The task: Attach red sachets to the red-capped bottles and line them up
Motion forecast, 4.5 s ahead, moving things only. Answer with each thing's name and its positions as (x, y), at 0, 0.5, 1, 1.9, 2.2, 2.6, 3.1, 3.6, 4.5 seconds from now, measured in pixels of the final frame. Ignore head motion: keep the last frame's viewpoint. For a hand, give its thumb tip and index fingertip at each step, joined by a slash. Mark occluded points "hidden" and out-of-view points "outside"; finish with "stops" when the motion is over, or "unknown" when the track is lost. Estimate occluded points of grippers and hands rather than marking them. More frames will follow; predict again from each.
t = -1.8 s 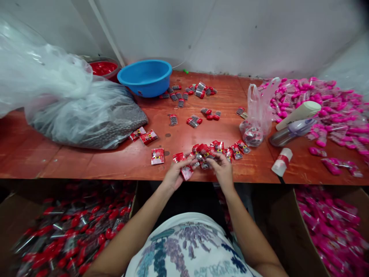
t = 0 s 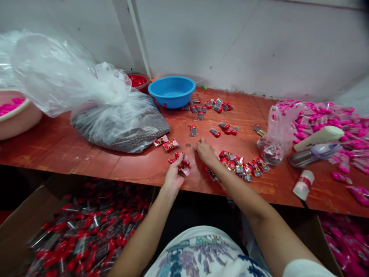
bunch of red sachets: (180, 162) (187, 164) (194, 164) (197, 162) (201, 163) (204, 163) (208, 164) stops
small red-capped bottle: (199, 146) (203, 163) (211, 166) (212, 170) (215, 170) (217, 171) (218, 172) stops
left hand: (183, 154)/(183, 155) (192, 157)/(190, 157) (203, 160)/(198, 159) (214, 168)/(206, 159) (217, 173)/(209, 156) (219, 172)/(211, 157) (224, 173)/(217, 167) (215, 164)/(210, 163) (221, 174)/(211, 159)
right hand: (198, 148)/(197, 148) (208, 168)/(204, 159) (215, 171)/(213, 160) (217, 176)/(215, 167) (220, 176)/(218, 170) (223, 178)/(222, 171) (225, 177)/(223, 170) (225, 178)/(222, 166) (226, 178)/(225, 173)

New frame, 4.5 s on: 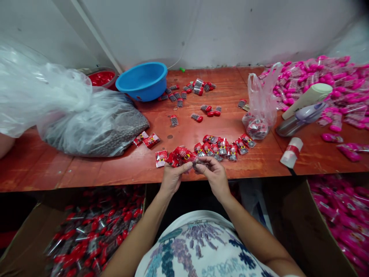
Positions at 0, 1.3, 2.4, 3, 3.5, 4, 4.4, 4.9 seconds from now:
bunch of red sachets: (177, 158) (179, 158) (175, 159) (180, 158) (192, 160) (179, 154) (146, 154) (147, 160)
small red-capped bottle: (195, 162) (198, 163) (197, 164) (197, 161) (210, 153) (195, 150) hidden hidden
small red-capped bottle: (174, 121) (174, 121) (174, 121) (174, 121) (174, 121) (174, 121) (172, 121) (173, 140)
left hand: (192, 163)/(183, 149) (196, 164)/(190, 158) (192, 165)/(183, 155) (195, 163)/(191, 158) (202, 162)/(200, 151) (188, 153)/(183, 146) (151, 148)/(149, 147) (150, 153)/(147, 153)
right hand: (197, 166)/(199, 160) (201, 164)/(199, 156) (199, 167)/(199, 160) (199, 167)/(197, 155) (219, 157)/(218, 152) (197, 156)/(194, 148) (169, 123)/(168, 119) (164, 146)/(160, 141)

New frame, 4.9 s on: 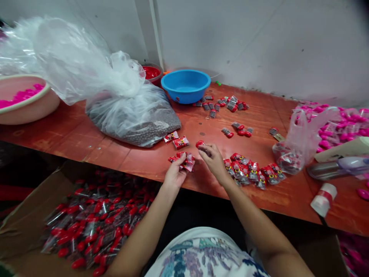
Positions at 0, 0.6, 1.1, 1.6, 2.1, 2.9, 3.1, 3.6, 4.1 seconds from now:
bunch of red sachets: (182, 160) (203, 165) (214, 165) (218, 168) (221, 168) (224, 167) (225, 167) (227, 166) (229, 166)
small red-capped bottle: (203, 147) (226, 167) (231, 175) (235, 176) (238, 179) stops
left hand: (185, 154)/(184, 153) (214, 161)/(211, 161) (227, 163)/(220, 162) (237, 175)/(226, 160) (239, 177)/(231, 169) (242, 178)/(233, 162) (243, 181)/(235, 169) (243, 176)/(236, 175) (245, 178)/(238, 174)
right hand: (201, 151)/(198, 146) (229, 177)/(225, 170) (232, 181)/(233, 168) (235, 182)/(235, 171) (238, 185)/(239, 176) (243, 184)/(241, 176) (244, 182)/(242, 175) (241, 182)/(243, 175) (241, 181)/(240, 176)

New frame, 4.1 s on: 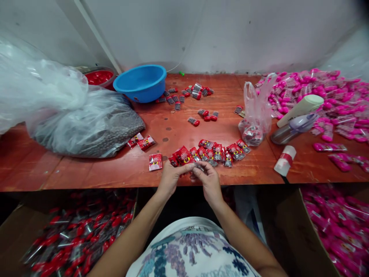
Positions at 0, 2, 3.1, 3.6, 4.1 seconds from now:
bunch of red sachets: (178, 158) (154, 160) (159, 166) (162, 166) (164, 163)
small red-capped bottle: (194, 122) (181, 140) (179, 164) (185, 164) (184, 168)
left hand: (194, 165)/(190, 163) (161, 157)/(159, 156) (169, 162)/(166, 161) (172, 159)/(168, 160) (176, 160)/(171, 160)
right hand: (194, 169)/(196, 164) (181, 139)/(181, 140) (181, 162)/(177, 160) (188, 162)/(184, 160) (186, 166)/(182, 162)

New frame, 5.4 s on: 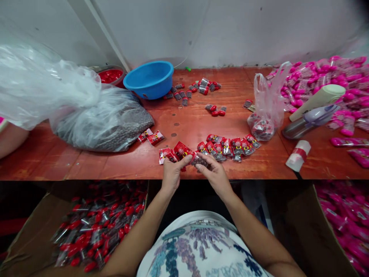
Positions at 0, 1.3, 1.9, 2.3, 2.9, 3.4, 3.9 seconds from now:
bunch of red sachets: (176, 154) (187, 158) (188, 152) (176, 146) (171, 152) (173, 156) (175, 154)
small red-capped bottle: (198, 160) (203, 159) (203, 149) (196, 157) (196, 157) hidden hidden
small red-capped bottle: (222, 111) (222, 111) (222, 111) (222, 110) (224, 112) (193, 157) (196, 158)
left hand: (192, 156)/(186, 156) (202, 160)/(198, 155) (193, 148)/(192, 145) (181, 143)/(178, 143) (172, 145)/(172, 147) (180, 148)/(177, 149) (185, 153)/(180, 152)
right hand: (198, 165)/(196, 153) (203, 165)/(202, 155) (204, 148)/(203, 137) (220, 113)/(212, 110) (220, 117)/(219, 112) (192, 163)/(191, 148) (193, 166)/(193, 155)

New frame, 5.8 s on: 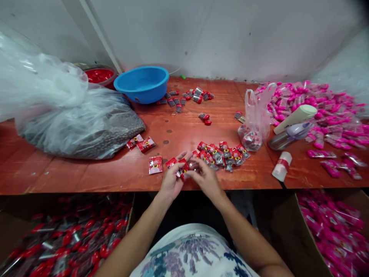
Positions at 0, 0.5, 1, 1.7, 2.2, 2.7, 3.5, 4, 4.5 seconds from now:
bunch of red sachets: (178, 165) (167, 158) (156, 160) (150, 167) (153, 168) (155, 165) (160, 164) (177, 167) (181, 164)
small red-capped bottle: (204, 117) (204, 117) (191, 128) (172, 161) (175, 165) (177, 166) (186, 169) (195, 168) (204, 162)
left hand: (185, 164)/(185, 154) (175, 157)/(173, 156) (159, 156)/(159, 156) (155, 162)/(154, 162) (161, 163)/(160, 163) (164, 164)/(162, 162) (180, 169)/(173, 166) (193, 171)/(190, 165) (189, 158)/(194, 155)
right hand: (192, 169)/(191, 159) (194, 138)/(185, 133) (189, 130)/(186, 129) (167, 173)/(168, 162) (173, 175)/(172, 163) (178, 175)/(175, 160) (183, 177)/(182, 165) (194, 175)/(193, 166) (207, 161)/(210, 151)

